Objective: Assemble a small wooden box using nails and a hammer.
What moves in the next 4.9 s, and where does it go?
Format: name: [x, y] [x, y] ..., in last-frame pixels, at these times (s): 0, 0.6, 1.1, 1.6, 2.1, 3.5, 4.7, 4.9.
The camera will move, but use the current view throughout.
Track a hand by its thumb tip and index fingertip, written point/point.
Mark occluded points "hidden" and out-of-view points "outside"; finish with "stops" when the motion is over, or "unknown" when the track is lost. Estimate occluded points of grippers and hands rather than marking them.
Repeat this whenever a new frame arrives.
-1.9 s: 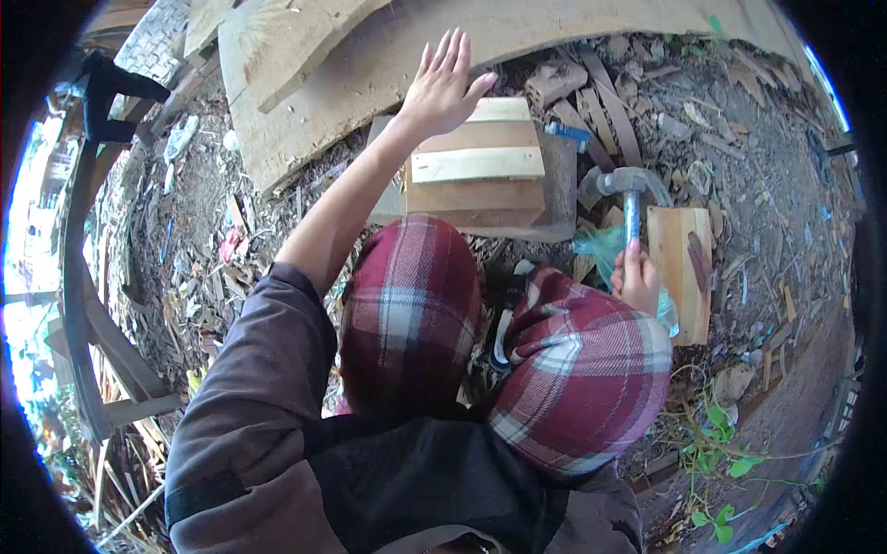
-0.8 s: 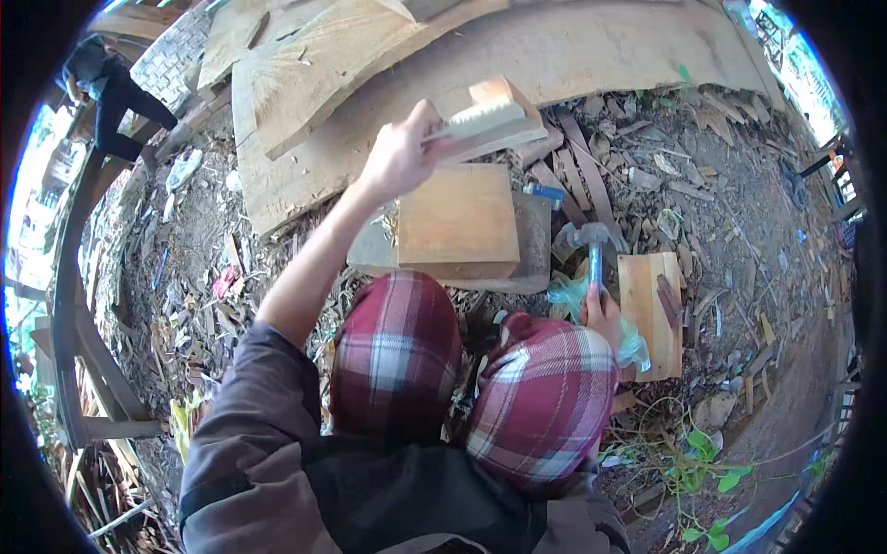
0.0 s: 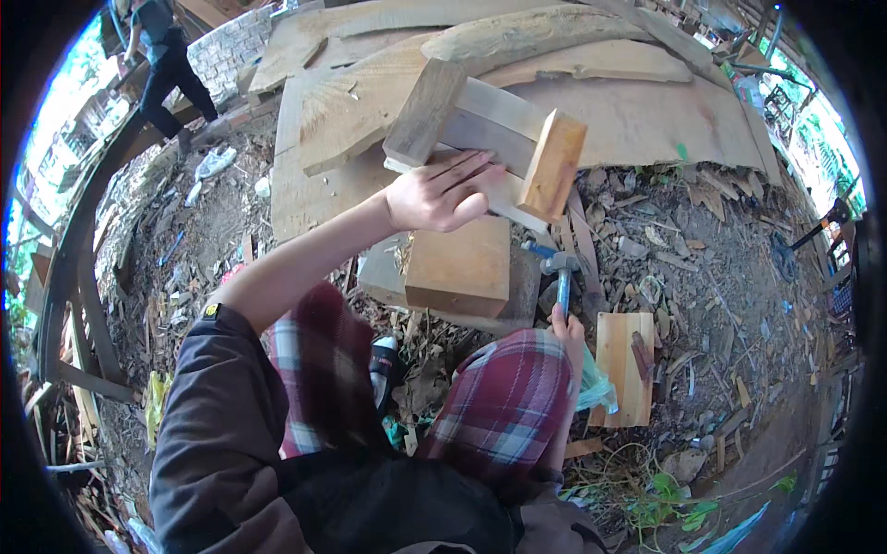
small slatted wooden box assembly: [485, 141] [463, 164] [477, 242] [471, 246] [466, 246] [483, 250] [471, 261] [471, 261]
claw hammer with blue handle: [564, 284] [624, 283] [543, 300] [526, 256] [491, 248] [547, 263] [672, 312] [678, 312]
left hand: [475, 188]/[460, 191] [430, 167]/[435, 160] [472, 238]/[470, 237] [461, 239]/[465, 243] [412, 240]/[455, 225] [478, 254]/[481, 251] [383, 254]/[380, 259] [400, 268]/[393, 267]
right hand: [558, 304]/[554, 328] [617, 304]/[600, 319] [539, 328]/[543, 341] [525, 281]/[527, 303] [495, 264]/[504, 290] [544, 285]/[540, 303] [608, 454]/[601, 419] [615, 445]/[603, 431]

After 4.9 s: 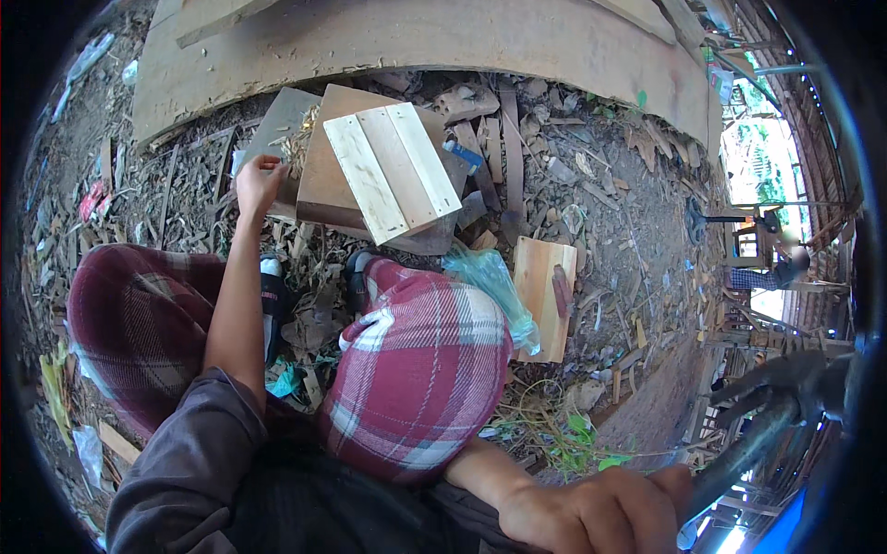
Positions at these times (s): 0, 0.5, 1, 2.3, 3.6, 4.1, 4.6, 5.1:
claw hammer with blue handle: [759, 429] [627, 242] [619, 242] [604, 246] [610, 269] [603, 231] [467, 137] [427, 150]
small metal nail: hidden hidden hidden [297, 104] [349, 85] [402, 116] [380, 111] [359, 118]
left hand: [285, 167]/[275, 164] [303, 162]/[297, 163] [284, 160]/[288, 155] [292, 108]/[292, 101] [339, 91]/[340, 80] [395, 118]/[393, 105] [371, 116]/[373, 106] [352, 121]/[350, 113]
right hand: [677, 550]/[666, 535] [644, 293]/[620, 293] [616, 284]/[606, 290] [599, 307]/[590, 311] [612, 287]/[598, 301] [625, 271]/[598, 279] [469, 185]/[482, 207] [414, 174]/[424, 198]

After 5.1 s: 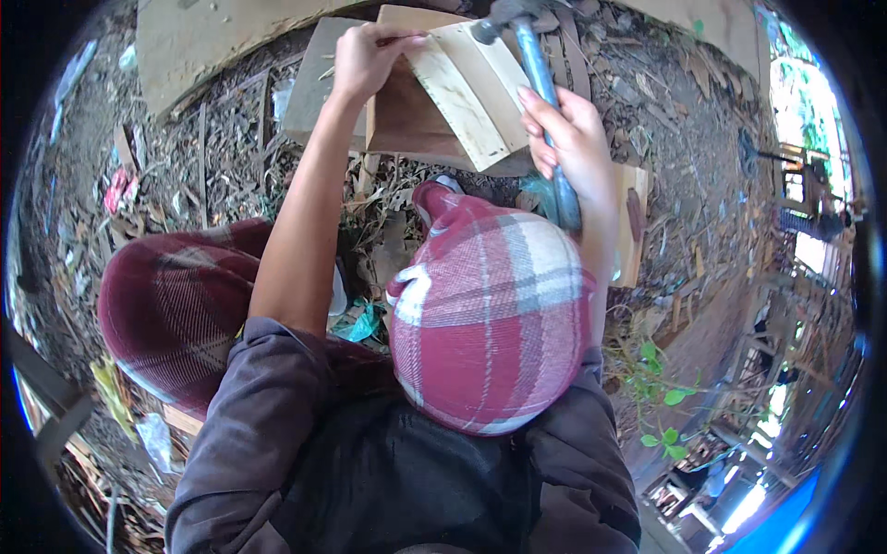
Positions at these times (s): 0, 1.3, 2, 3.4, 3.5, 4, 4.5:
claw hammer with blue handle: [534, 66] [482, 44] [464, 50] [490, 22] [469, 40] outside [491, 17]
right hand: [522, 92]/[533, 118] [471, 80]/[477, 101] [471, 70]/[484, 99] [493, 64]/[499, 95] [477, 74]/[487, 103] [499, 38]/[502, 80] [493, 51]/[501, 84]

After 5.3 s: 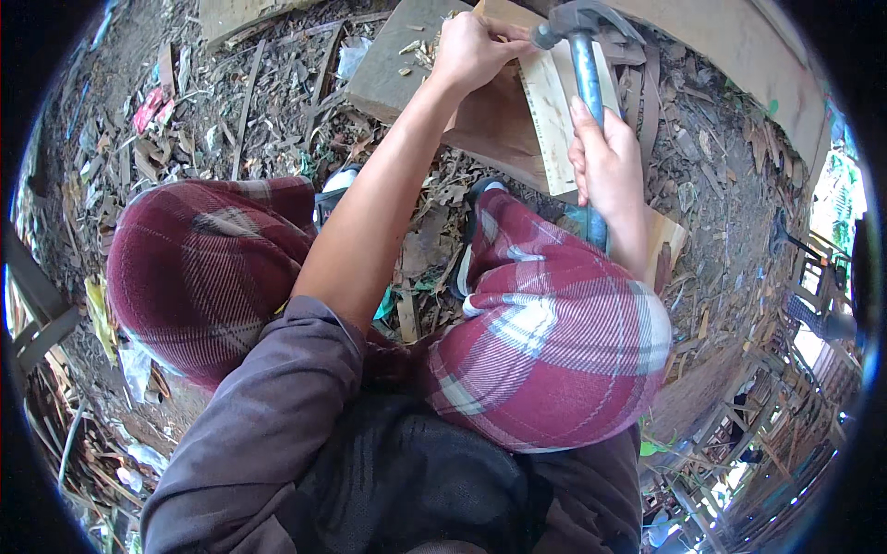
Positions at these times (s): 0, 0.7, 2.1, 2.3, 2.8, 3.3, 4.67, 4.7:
claw hammer with blue handle: [583, 66] [607, 63] [637, 39] [580, 67] [655, 61] [590, 75] [588, 69] [582, 67]
left hand: [530, 48]/[522, 39] [525, 51]/[514, 41] [523, 60]/[518, 38] [534, 65]/[530, 43] [514, 50]/[519, 34] [519, 42]/[523, 38] [516, 34]/[519, 34] [513, 35]/[516, 35]
right hand: [572, 103]/[574, 137] [598, 98]/[596, 136] [635, 82]/[618, 118] [579, 105]/[577, 136] [628, 103]/[610, 137] [580, 103]/[584, 135] [597, 100]/[590, 132] [580, 104]/[579, 135]

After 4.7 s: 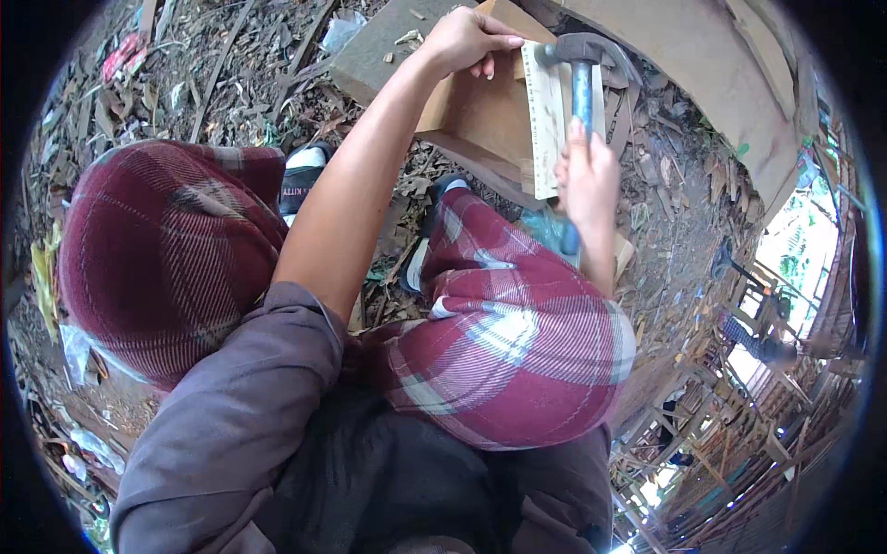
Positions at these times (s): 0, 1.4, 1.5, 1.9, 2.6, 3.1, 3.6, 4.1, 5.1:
small slatted wooden box assembly: [561, 119] [606, 145] [619, 149] [605, 153] [575, 129] [552, 139] [564, 132] [546, 117] [533, 119]
claw hammer with blue handle: [582, 91] [677, 165] [684, 173] [677, 186] [577, 119] [613, 111] [570, 105] [658, 196] [603, 158]
left hand: [520, 44]/[521, 44] [606, 107]/[612, 70] [619, 112]/[623, 80] [610, 105]/[614, 90] [521, 111]/[527, 71] [519, 110]/[524, 72] [520, 107]/[518, 68] [557, 56]/[539, 3] [584, 28]/[561, 37]
right hand: [571, 126]/[562, 152] [678, 197]/[643, 208] [688, 202]/[650, 212] [680, 222]/[642, 228] [577, 160]/[564, 182] [595, 150]/[584, 177] [580, 147]/[577, 170] [650, 214]/[619, 226] [553, 174]/[555, 181]

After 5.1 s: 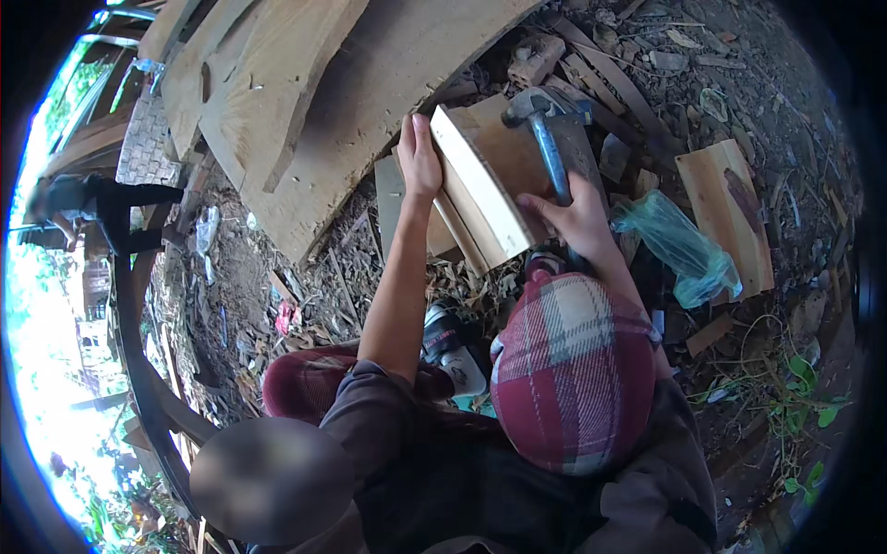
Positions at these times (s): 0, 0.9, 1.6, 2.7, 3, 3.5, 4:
small slatted wooden box assembly: [474, 190] [457, 180] [391, 191] [379, 184] [364, 189] [406, 192] [375, 183]
claw hammer with blue handle: [546, 143] [581, 140] [568, 137] [575, 161] [576, 167] [573, 164] [593, 166]
left hand: [416, 114]/[430, 126] [475, 103]/[473, 92] [370, 94]/[383, 92] [411, 115]/[427, 111] [403, 123]/[432, 117] [439, 137]/[480, 130] [419, 169]/[461, 172]
right hand: [520, 205]/[550, 197] [582, 173]/[583, 194] [553, 169]/[560, 191] [558, 191]/[568, 210] [564, 205]/[571, 218] [572, 207]/[575, 225] [592, 191]/[592, 211]

